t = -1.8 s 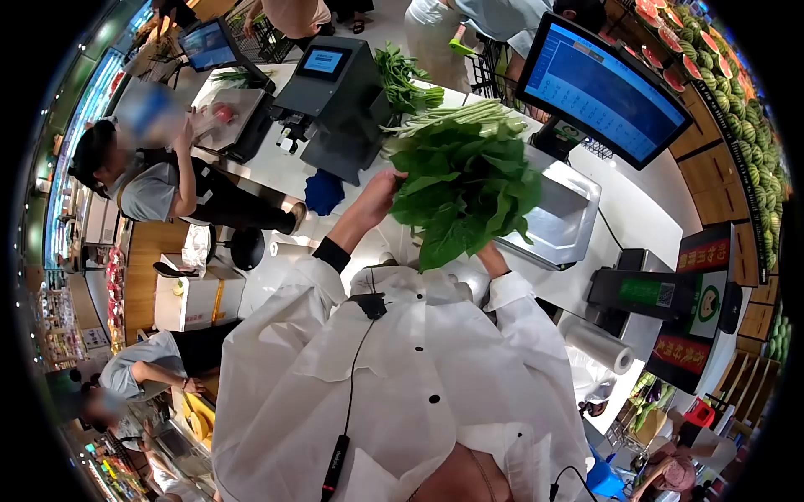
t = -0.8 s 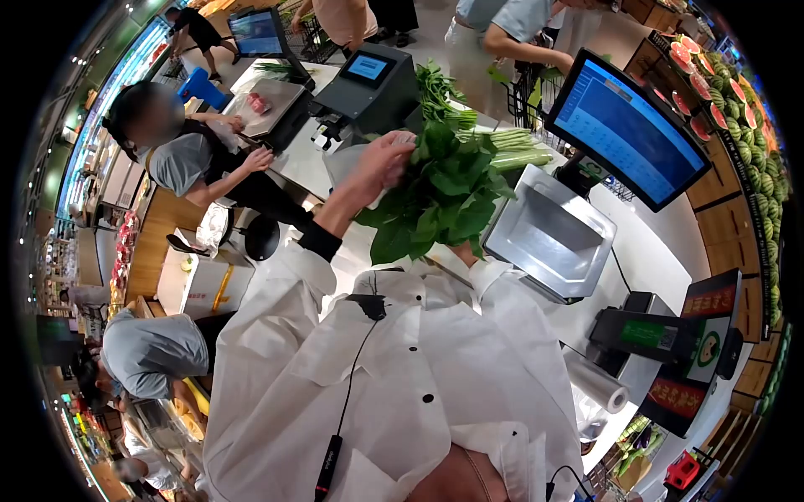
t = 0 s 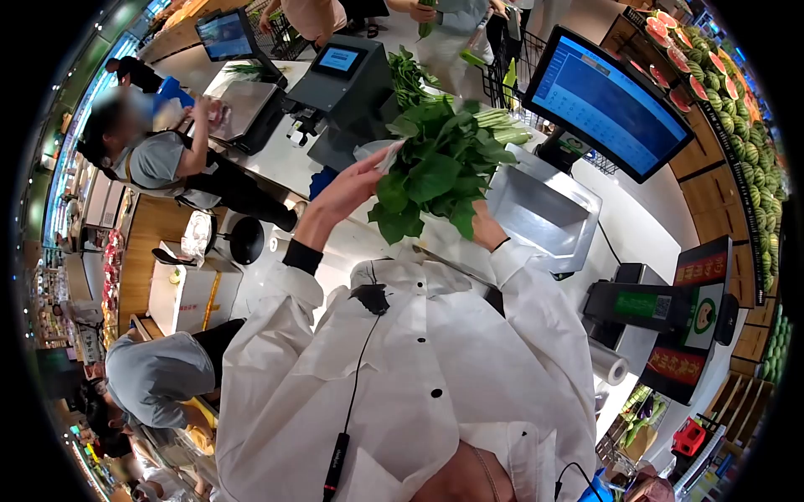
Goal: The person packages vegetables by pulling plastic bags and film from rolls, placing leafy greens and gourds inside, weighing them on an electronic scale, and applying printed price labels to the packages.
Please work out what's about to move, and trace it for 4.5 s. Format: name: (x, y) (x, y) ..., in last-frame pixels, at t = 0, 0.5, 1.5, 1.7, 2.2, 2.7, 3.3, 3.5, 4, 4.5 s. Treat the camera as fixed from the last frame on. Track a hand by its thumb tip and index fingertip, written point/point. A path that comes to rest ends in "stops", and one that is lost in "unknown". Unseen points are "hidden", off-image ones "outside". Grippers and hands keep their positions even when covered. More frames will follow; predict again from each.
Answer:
bunch of broad leafy greens: (437, 166) (432, 182) (377, 179) (389, 171) (375, 157) (378, 166) (361, 176) (357, 165) (279, 207) (215, 293)
clear plastic bag: (378, 157) (400, 221) (398, 225) (402, 210) (397, 159) (393, 179) (369, 188) (370, 175) (299, 207) (225, 285)
single green leaf: hidden hidden hidden hidden hidden (469, 167) (469, 167) (469, 167) (366, 185) (274, 209)
left hand: (386, 174)/(394, 144) (373, 165)/(382, 166) (334, 169)/(336, 175) (346, 156)/(349, 165) (344, 111)/(340, 125) (340, 128)/(335, 140) (321, 137)/(317, 148) (318, 141)/(315, 152) (272, 214)/(274, 219) (216, 299)/(221, 304)
right hand: (470, 223)/(466, 214) (453, 228)/(454, 229) (431, 191)/(430, 183) (438, 159)/(442, 156) (466, 121)/(472, 126) (461, 189)/(472, 178) (428, 219)/(434, 216) (454, 196)/(456, 194) (468, 178)/(466, 169) (271, 215)/(267, 199)

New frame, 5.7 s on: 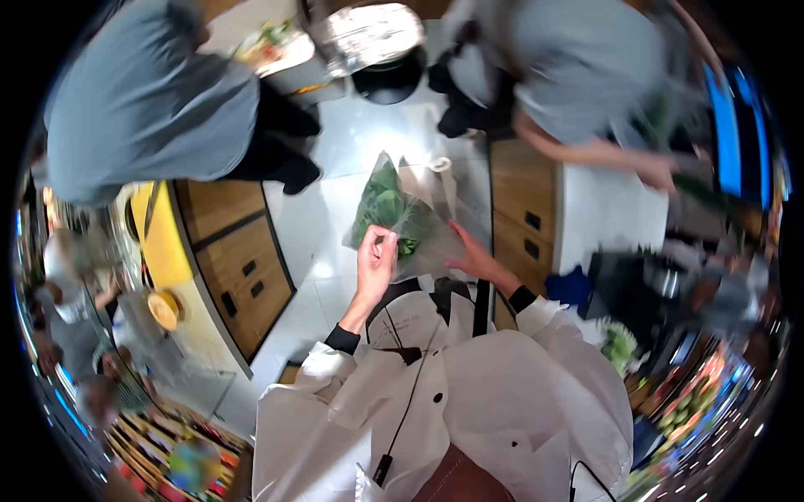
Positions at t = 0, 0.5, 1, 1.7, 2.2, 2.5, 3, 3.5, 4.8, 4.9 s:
bunch of broad leafy greens: (387, 213) (530, 312) (577, 403) stops
clear plastic bag: (404, 223) (540, 327) (572, 427) (585, 415) stops
left hand: (394, 237)/(392, 241) (582, 403)/(575, 405) (612, 454)/(610, 451) (606, 404)/(603, 394) (574, 422)/(567, 421) (573, 417)/(565, 417) (571, 414)/(564, 413) (581, 416)/(573, 417) (567, 423)/(562, 421) (564, 425)/(559, 422)
right hand: (446, 257)/(447, 230) (584, 401)/(579, 400) (589, 494)/(588, 491) (579, 458)/(586, 460) (580, 479)/(582, 479) (608, 470)/(608, 472) (629, 466)/(630, 467) (575, 479)/(579, 479) (625, 449)/(625, 451) (624, 449)/(625, 452)

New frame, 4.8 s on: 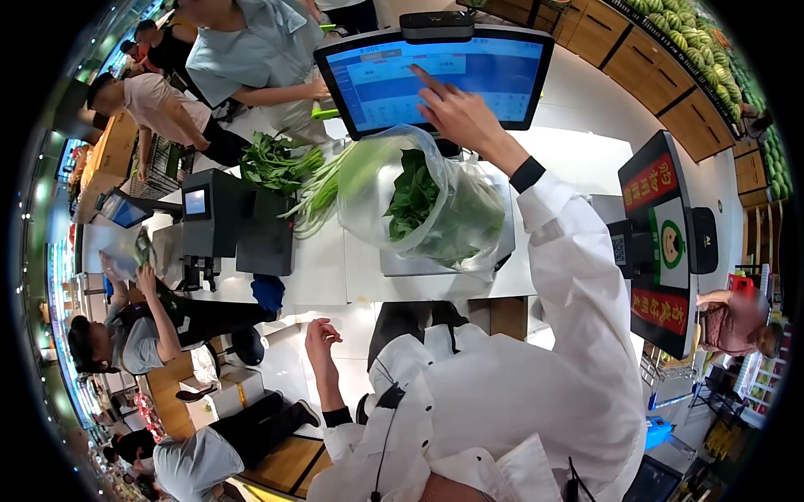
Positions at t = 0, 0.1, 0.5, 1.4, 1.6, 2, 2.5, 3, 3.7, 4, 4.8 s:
bunch of broad leafy greens: (430, 203) (430, 203) (430, 203) (430, 203) (430, 203) (430, 203) (448, 227) (437, 247) (395, 249) (389, 265) (392, 257)
clear plastic bag: (422, 203) (422, 203) (422, 203) (422, 203) (422, 203) (425, 208) (443, 217) (425, 232) (376, 236) (374, 258) (378, 248)
white printed price label: hidden hidden hidden hidden (506, 263) (532, 282) (477, 109) (394, 118) (316, 141) (187, 190) (377, 140)
left hand: (313, 322)/(327, 321) (318, 325)/(332, 323) (317, 312)/(328, 312) (345, 268)/(355, 274) (343, 268)/(354, 271) (395, 222)/(388, 197) (426, 215)/(423, 214) (394, 230)/(397, 228) (297, 276)/(268, 210) (346, 285)/(341, 206) (353, 248)/(362, 209)
right hand: (424, 110)/(433, 104) (432, 109)/(437, 104) (552, 248)/(547, 246) (503, 269)/(511, 259) (506, 265)/(509, 262) (521, 285)/(545, 271) (428, 180)/(469, 120) (401, 202)/(405, 128) (325, 217)/(337, 151) (261, 263)/(217, 195) (359, 231)/(391, 158)

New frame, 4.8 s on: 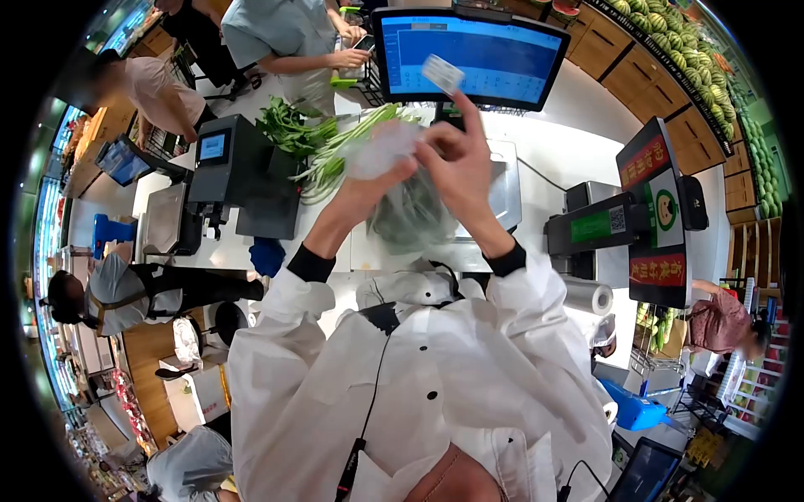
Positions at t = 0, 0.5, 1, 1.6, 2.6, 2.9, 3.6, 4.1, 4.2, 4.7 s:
bunch of broad leafy greens: (412, 211) (402, 194) (383, 194) (346, 243) (284, 246) (330, 262) (327, 215) (327, 267) (325, 265) (297, 286)
clear plastic bag: (404, 195) (395, 188) (383, 193) (348, 244) (288, 242) (324, 250) (314, 214) (321, 259) (318, 262) (293, 282)
white printed price label: (442, 74) (501, 47) (454, 204) (422, 235) hidden hidden (318, 199) hidden hidden hidden
left hand: (409, 161)/(413, 137) (379, 109)/(396, 124) (324, 95)/(355, 145) (255, 184)/(291, 234) (272, 264)/(284, 244) (250, 211)/(259, 208) (238, 172)/(255, 203) (278, 186)/(277, 210) (264, 215)/(257, 216) (252, 259)/(243, 247)
right hand: (414, 148)/(449, 93) (446, 107)/(490, 44) (454, 210)/(469, 194) (402, 198)/(404, 154) (279, 250)/(259, 232) (300, 192)/(301, 152) (363, 215)/(374, 161) (350, 259)/(346, 236) (366, 252)/(355, 234) (261, 268)/(256, 255)

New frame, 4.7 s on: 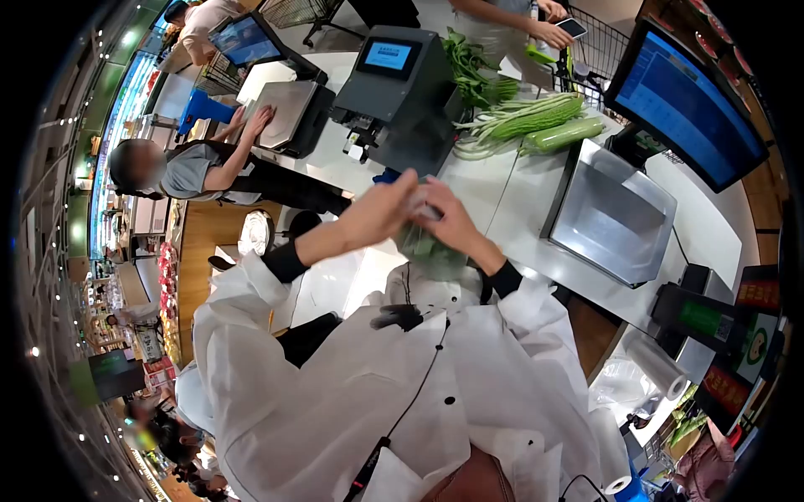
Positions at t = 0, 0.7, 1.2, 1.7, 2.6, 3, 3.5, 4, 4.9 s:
bunch of broad leafy greens: (431, 245) (382, 185) (382, 186) (477, 197) (715, 238) (699, 232) (687, 219) hidden hidden
clear plastic bag: (431, 241) (380, 185) (381, 188) (477, 197) (716, 238) (698, 233) (687, 221) hidden hidden
smooth pale green gourd: (564, 134) (564, 134) (564, 134) (564, 134) (571, 132) (565, 135) (549, 128) (522, 192) (523, 191)
left hand: (420, 211)/(413, 192) (358, 139)/(347, 137) (360, 141)/(353, 139) (466, 131)/(455, 138) (550, 156)/(549, 125) (550, 152)/(551, 128) (540, 154)/(537, 150) (499, 213)/(497, 189) (522, 250)/(524, 231)
right hand: (413, 219)/(413, 202) (368, 159)/(364, 147) (373, 165)/(372, 152) (489, 159)/(484, 143) (741, 226)/(738, 228) (723, 209)/(723, 212) (708, 208)/(713, 209) (612, 383)/(620, 392) (592, 374)/(609, 376)

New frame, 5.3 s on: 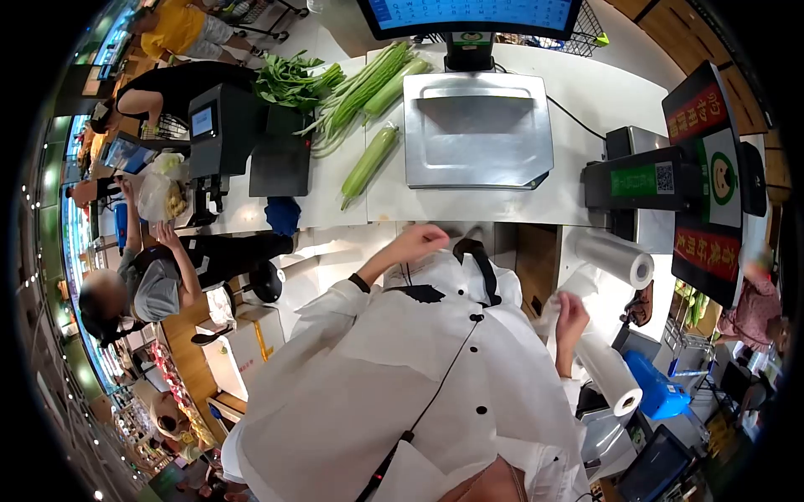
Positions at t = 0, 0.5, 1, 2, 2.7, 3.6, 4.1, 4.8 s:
clear plastic bag: (559, 301) (470, 184) (363, 206) (334, 193) (371, 186) (379, 192) (368, 193) (238, 154)
left hand: (443, 243)/(445, 241) (424, 226)/(428, 192) (333, 178)/(347, 179) (325, 220)/(324, 205) (375, 208)/(366, 208) (355, 189)/(356, 188) (359, 200)/(361, 206) (185, 182)/(170, 180)
right hand: (564, 295)/(561, 296) (426, 202)/(425, 202) (383, 167)/(390, 124) (352, 174)/(351, 189) (370, 210)/(375, 207) (413, 183)/(415, 183) (375, 200)/(381, 200) (291, 89)/(311, 84)

